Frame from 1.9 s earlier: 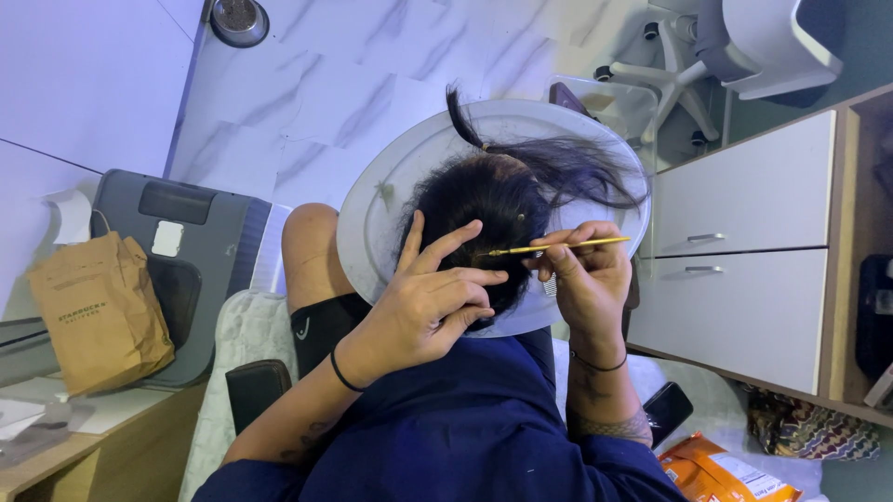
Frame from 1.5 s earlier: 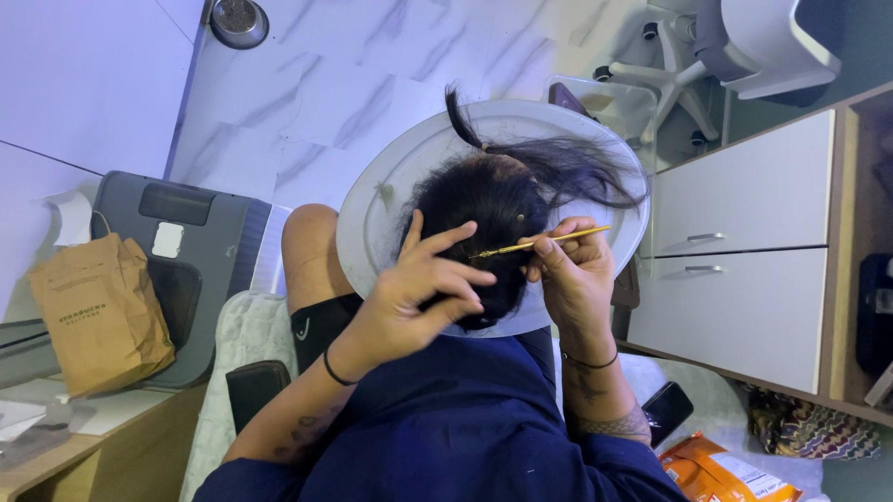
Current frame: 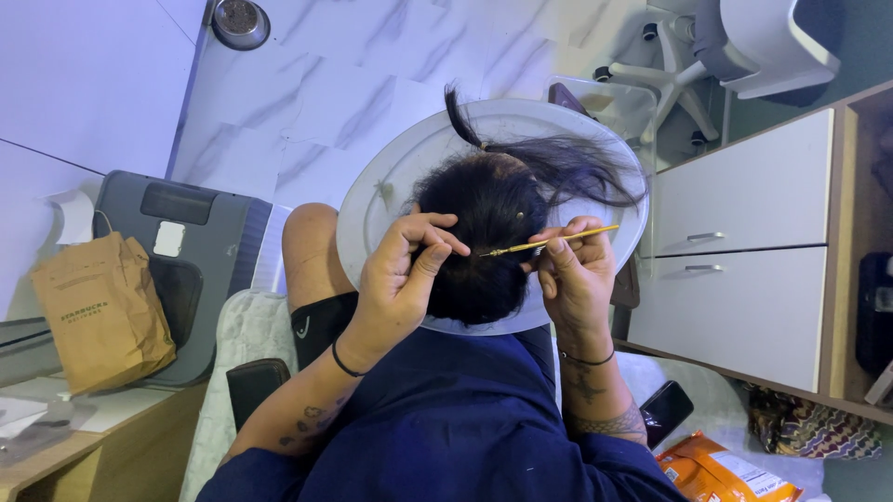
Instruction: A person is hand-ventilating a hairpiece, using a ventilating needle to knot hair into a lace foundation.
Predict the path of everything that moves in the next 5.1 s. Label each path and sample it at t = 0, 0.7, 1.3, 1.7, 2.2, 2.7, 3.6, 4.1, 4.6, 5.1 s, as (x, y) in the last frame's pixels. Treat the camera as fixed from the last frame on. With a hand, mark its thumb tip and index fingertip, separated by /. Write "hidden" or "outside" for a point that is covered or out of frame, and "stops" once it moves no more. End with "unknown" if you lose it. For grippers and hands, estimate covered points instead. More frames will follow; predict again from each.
yellow-handled ventilating needle: (551, 241) (554, 253) (572, 195) (606, 189) (626, 180) (569, 236) (630, 259) (638, 262) (567, 228) (689, 73)
silver metal comb: (547, 259) (547, 259) (547, 259) (547, 259) (547, 259) (547, 259) (584, 220) (511, 270) (431, 283) (593, 21)
left hand: (441, 243)/(442, 251) (426, 237)/(430, 243) (435, 242)/(438, 253) (442, 244)/(444, 250) (482, 300)/(472, 302) (489, 307)/(477, 302) (373, 280)/(367, 283) (363, 299)/(363, 299) (486, 356)/(488, 348) (482, 329)/(490, 315)
right hand: (555, 237)/(574, 229) (559, 248)/(581, 244) (572, 193)/(593, 193) (617, 186)/(623, 194) (643, 179)/(635, 188) (545, 245)/(560, 230) (604, 249)/(617, 233) (584, 251)/(580, 241) (520, 230)/(505, 238) (614, 16)/(629, 15)

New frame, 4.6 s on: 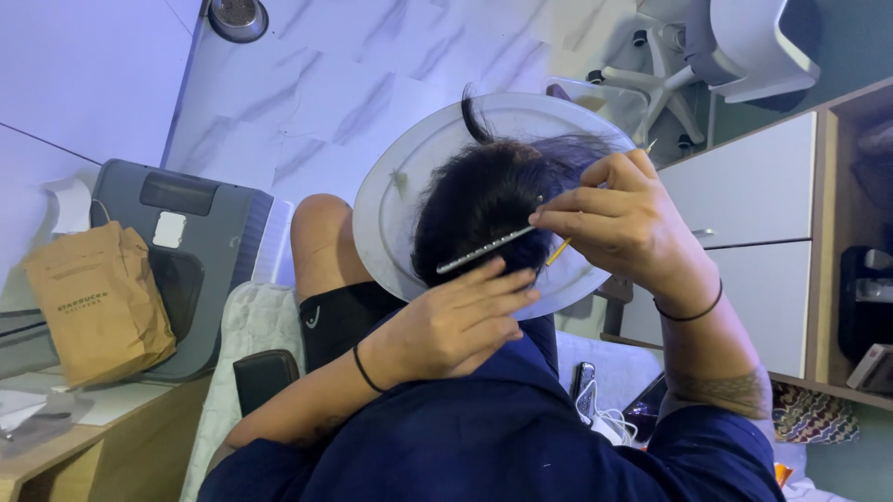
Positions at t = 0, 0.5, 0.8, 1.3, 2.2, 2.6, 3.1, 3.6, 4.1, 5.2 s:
yellow-handled ventilating needle: (597, 208) (718, 59) (627, 228) (680, 133) (628, 217) (687, 244) (598, 279) (660, 237) (580, 252) (567, 301)
silver metal comb: (491, 247) (663, 2) (510, 211) (527, 189) (554, 154) (657, 165) (541, 212) (653, 155) (567, 214) (575, 242)
left hand: (518, 331)/(520, 323) (510, 308)/(519, 293) (518, 301)/(509, 298) (519, 302)/(511, 301) (525, 297)/(517, 296) (517, 301)/(515, 300) (528, 295)/(520, 294) (528, 296)/(521, 295) (446, 273)/(443, 275) (511, 308)/(508, 305)
right hand: (550, 210)/(536, 218) (651, 5)/(664, 4) (570, 210)/(568, 216) (643, 92)/(630, 106) (589, 179)/(581, 192) (656, 194)/(660, 197) (565, 242)/(567, 241) (652, 199)/(652, 197) (564, 241)/(571, 220) (514, 320)/(508, 289)

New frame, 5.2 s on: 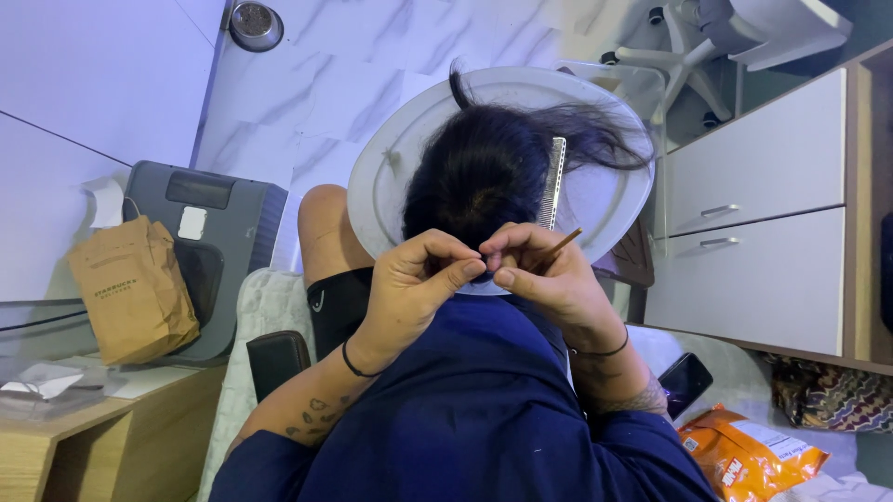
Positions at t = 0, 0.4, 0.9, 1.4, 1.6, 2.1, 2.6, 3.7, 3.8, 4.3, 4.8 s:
right hand: (492, 277)/(487, 248) (493, 271)/(490, 249) (492, 266)/(495, 252) (492, 258)/(497, 251) (493, 258)/(498, 251) (497, 254)/(499, 247) (493, 257)/(501, 253) (508, 260)/(500, 262) (516, 259)/(508, 262) (509, 262)/(503, 226) (507, 270)/(509, 239)

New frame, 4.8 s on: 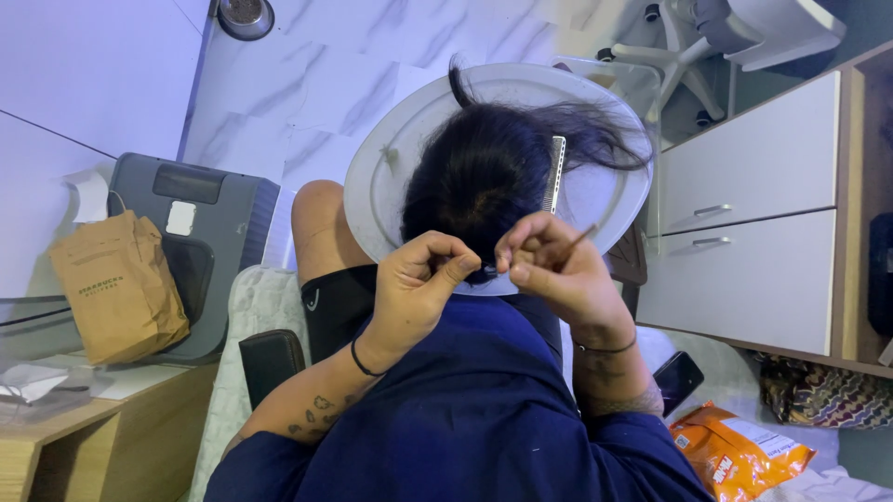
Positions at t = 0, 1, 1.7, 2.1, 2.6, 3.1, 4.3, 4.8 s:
yellow-handled ventilating needle: (562, 252) (527, 342) (589, 249) (621, 206) (569, 207) (564, 208) (553, 194) (549, 195)
left hand: (477, 253)/(474, 259) (479, 308)/(488, 291) (480, 260)/(478, 253) (493, 226)/(490, 230) (494, 240)/(493, 241) (494, 242)/(489, 243) (473, 214)/(467, 210) (467, 197)/(460, 195)
right hand: (509, 272)/(512, 241) (494, 298)/(469, 291) (549, 253)/(543, 230) (644, 197)/(597, 204) (561, 206)/(560, 202) (548, 208)/(566, 203) (539, 198)/(554, 187) (540, 196)/(553, 188)

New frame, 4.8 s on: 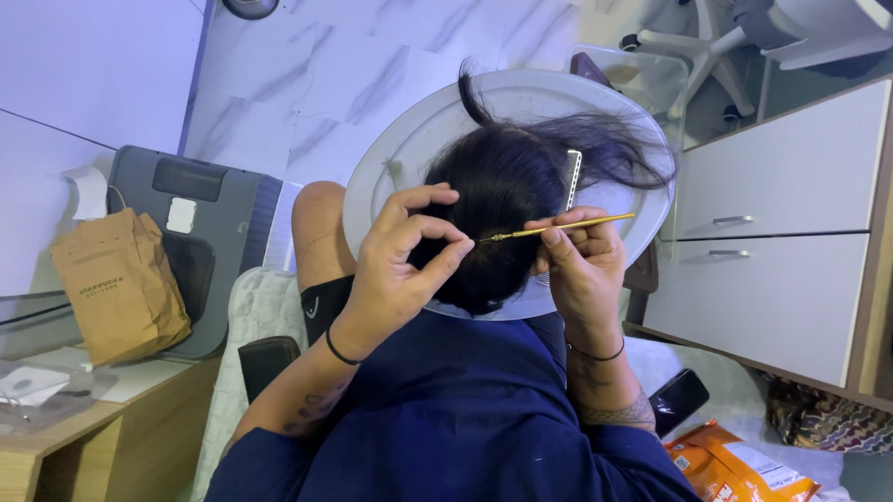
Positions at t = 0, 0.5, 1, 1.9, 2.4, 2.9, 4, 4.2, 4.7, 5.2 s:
yellow-handled ventilating needle: (558, 227) (562, 226) (571, 239) (650, 184) (582, 241) (574, 243) (558, 226) (557, 227) (560, 227) (565, 234)
left hand: (468, 241)/(460, 240) (463, 235)/(463, 242) (470, 238)/(470, 245) (468, 257)/(464, 260) (494, 291)/(484, 292) (491, 288)/(483, 291) (470, 247)/(462, 246) (462, 238)/(456, 242) (449, 239)/(449, 246) (463, 243)/(461, 248)
right hand: (548, 229)/(563, 220) (553, 228)/(569, 219) (561, 238)/(579, 233) (650, 177)/(660, 182) (572, 242)/(598, 235) (563, 245)/(588, 238) (550, 228)/(570, 219) (550, 229)/(571, 220) (551, 228)/(575, 217) (555, 236)/(580, 229)

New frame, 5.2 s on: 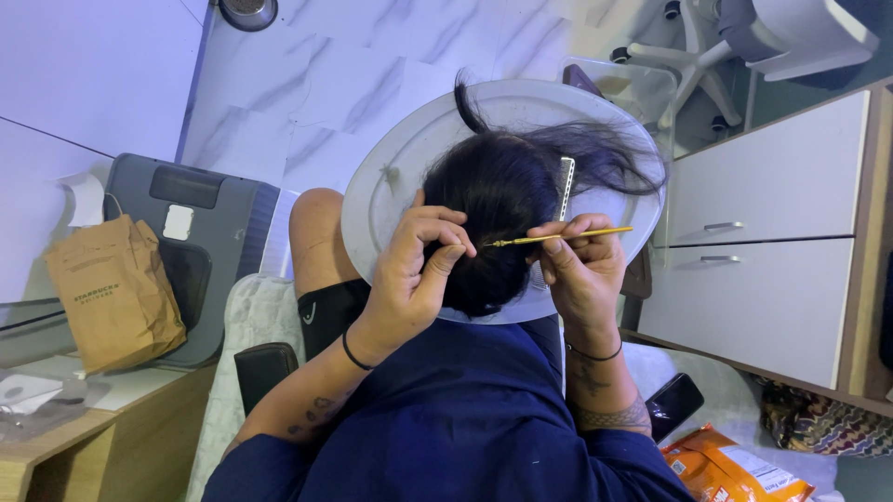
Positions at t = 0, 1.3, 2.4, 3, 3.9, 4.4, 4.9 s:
yellow-handled ventilating needle: (560, 237) (641, 194) (564, 227) (553, 225) (561, 225) (575, 239) (618, 201)
left hand: (460, 243)/(459, 248) (498, 293)/(495, 294) (502, 289)/(494, 292) (466, 245)/(459, 245) (464, 243)/(464, 249) (463, 242)/(464, 251) (465, 252)/(463, 257)
right hand: (550, 239)/(574, 232) (645, 190)/(649, 194) (560, 227)/(579, 221) (548, 226)/(565, 218) (560, 224)/(579, 216) (572, 234)/(589, 234) (615, 191)/(631, 199)

